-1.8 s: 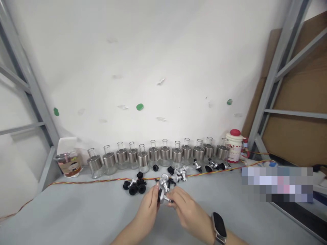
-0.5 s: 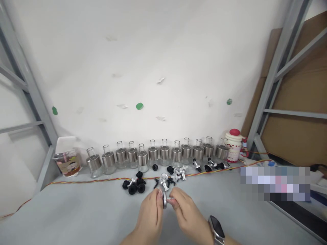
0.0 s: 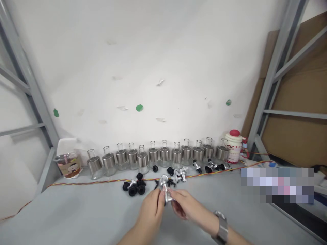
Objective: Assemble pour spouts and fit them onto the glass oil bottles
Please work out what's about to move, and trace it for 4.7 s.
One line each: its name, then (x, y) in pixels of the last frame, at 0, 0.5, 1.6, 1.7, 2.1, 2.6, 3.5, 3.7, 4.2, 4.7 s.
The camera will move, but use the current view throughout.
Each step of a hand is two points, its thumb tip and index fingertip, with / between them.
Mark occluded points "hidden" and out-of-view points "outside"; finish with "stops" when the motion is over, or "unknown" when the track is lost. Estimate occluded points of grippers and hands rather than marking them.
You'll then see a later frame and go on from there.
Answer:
silver pour spout with black stopper: (166, 196) (168, 197) (155, 189) (155, 189) (155, 188) (155, 188) (155, 188) stops
black spout cap with strap: hidden hidden hidden hidden hidden hidden hidden hidden (175, 182) (179, 173)
left hand: (164, 191)/(167, 199) (170, 202)/(172, 190) (161, 185)/(158, 182) (161, 184)/(158, 182) (161, 185)/(158, 183) (162, 185)/(158, 183) (162, 186)/(159, 183) (162, 186)/(159, 183) (161, 186)/(158, 183) (160, 183)/(161, 177)
right hand: (169, 188)/(175, 206) (172, 184)/(171, 198) (178, 185)/(172, 180) (175, 186)/(170, 181) (175, 185)/(174, 185) (176, 182)/(174, 183) (176, 183)/(173, 184) (177, 183)/(174, 180) (176, 183)/(174, 184) (181, 171)/(180, 173)

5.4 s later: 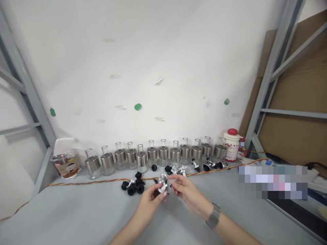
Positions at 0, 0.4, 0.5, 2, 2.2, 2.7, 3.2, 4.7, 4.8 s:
silver pour spout with black stopper: (160, 190) (162, 190) (162, 191) (155, 194) (160, 199) (158, 192) (160, 192) (162, 195) (162, 195)
black spout cap with strap: (171, 185) (171, 188) (171, 188) (169, 185) (169, 198) (167, 192) (166, 192) (167, 195) (166, 195)
left hand: (167, 193)/(165, 185) (168, 193)/(168, 184) (168, 194)/(168, 185) (161, 190)/(160, 189) (169, 198)/(168, 197) (162, 188)/(163, 192) (164, 198)/(161, 177) (164, 201)/(169, 186) (163, 201)/(169, 188)
right hand: (171, 182)/(169, 179) (171, 183)/(169, 178) (171, 184)/(169, 179) (171, 180)/(173, 193) (168, 184)/(170, 205) (169, 184)/(170, 195) (170, 182)/(171, 192) (169, 188)/(170, 196) (170, 187)/(170, 192)

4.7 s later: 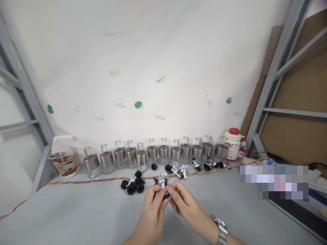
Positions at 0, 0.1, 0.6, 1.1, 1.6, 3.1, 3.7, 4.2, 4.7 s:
silver pour spout with black stopper: (162, 195) (162, 195) (163, 195) (162, 195) (163, 197) (161, 202) (162, 197) (161, 197) (164, 200)
left hand: (164, 201)/(170, 186) (164, 200)/(170, 187) (165, 196)/(169, 184) (163, 194)/(167, 180) (164, 196)/(168, 180) (166, 203)/(167, 180) (163, 194)/(170, 184) (159, 187)/(164, 183) unknown
right hand: (170, 188)/(171, 196) (171, 187)/(171, 192) (170, 190)/(172, 204) (172, 193)/(171, 199) (171, 197)/(168, 198) (175, 197)/(171, 198) (172, 191)/(172, 195) (174, 198)/(164, 188) (171, 190)/(168, 190)

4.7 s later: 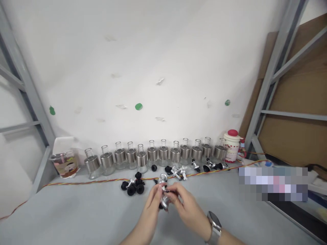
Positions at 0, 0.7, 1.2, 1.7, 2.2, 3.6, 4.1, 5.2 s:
silver pour spout with black stopper: (165, 200) (194, 168) stops
silver metal spout top: (183, 173) (183, 173) (183, 173) (182, 176) (166, 185) (161, 194) (168, 200) (169, 206)
black rubber stopper: (140, 189) hidden hidden (140, 189) (157, 184) (160, 186) (166, 190) (167, 197)
right hand: (171, 190)/(168, 190) (189, 169)/(190, 166) (185, 177)/(184, 173) (179, 175)/(177, 175) (168, 189)/(165, 193) (167, 206)/(164, 200) (173, 200)/(171, 199) (170, 204)/(168, 198)

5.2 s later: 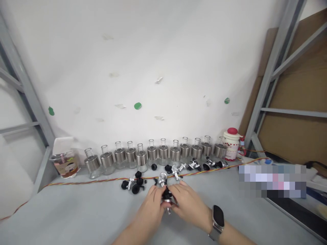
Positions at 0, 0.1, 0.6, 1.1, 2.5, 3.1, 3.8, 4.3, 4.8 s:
left hand: (165, 201)/(168, 187) (165, 201)/(169, 189) (167, 199)/(167, 182) (166, 198)/(164, 182) (172, 208)/(165, 203) (169, 204)/(168, 201) (169, 203)/(165, 199) (169, 201)/(163, 190) (167, 200)/(167, 197)
right hand: (170, 202)/(168, 196) (170, 203)/(168, 198) (173, 196)/(165, 188) (171, 198)/(169, 199) (172, 207)/(170, 204) (173, 204)/(170, 204) (170, 202)/(173, 210) (169, 198)/(167, 198) (171, 203)/(171, 209)

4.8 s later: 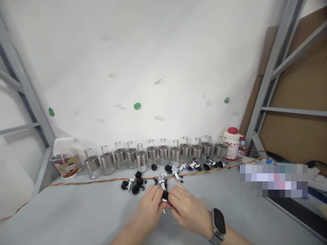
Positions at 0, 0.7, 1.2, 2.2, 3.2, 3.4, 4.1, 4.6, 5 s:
silver metal spout top: (165, 203) (160, 184) (152, 178) (159, 186) (152, 181) (152, 182) (161, 190) (159, 197) (158, 197)
black rubber stopper: (165, 195) (156, 186) (153, 187) (155, 191) (151, 190) (151, 190) (155, 192) (153, 197) (152, 197)
black spout cap with strap: hidden hidden hidden (168, 190) (167, 191) (167, 191) (165, 190) (168, 196) (166, 197)
left hand: (167, 201)/(167, 198) (162, 190)/(160, 180) (154, 178)/(153, 177) (161, 184)/(163, 186) (153, 177)/(154, 180) (151, 175)/(152, 181) (164, 194)/(163, 183) (164, 196)/(163, 192) (158, 194)/(163, 191)
right hand: (171, 204)/(171, 210) (173, 179)/(173, 187) (183, 177)/(182, 176) (169, 185)/(173, 191) (168, 187)/(170, 187) (167, 195)/(168, 191) (173, 188)/(173, 191) (172, 192)/(173, 196) (174, 195)/(174, 198)

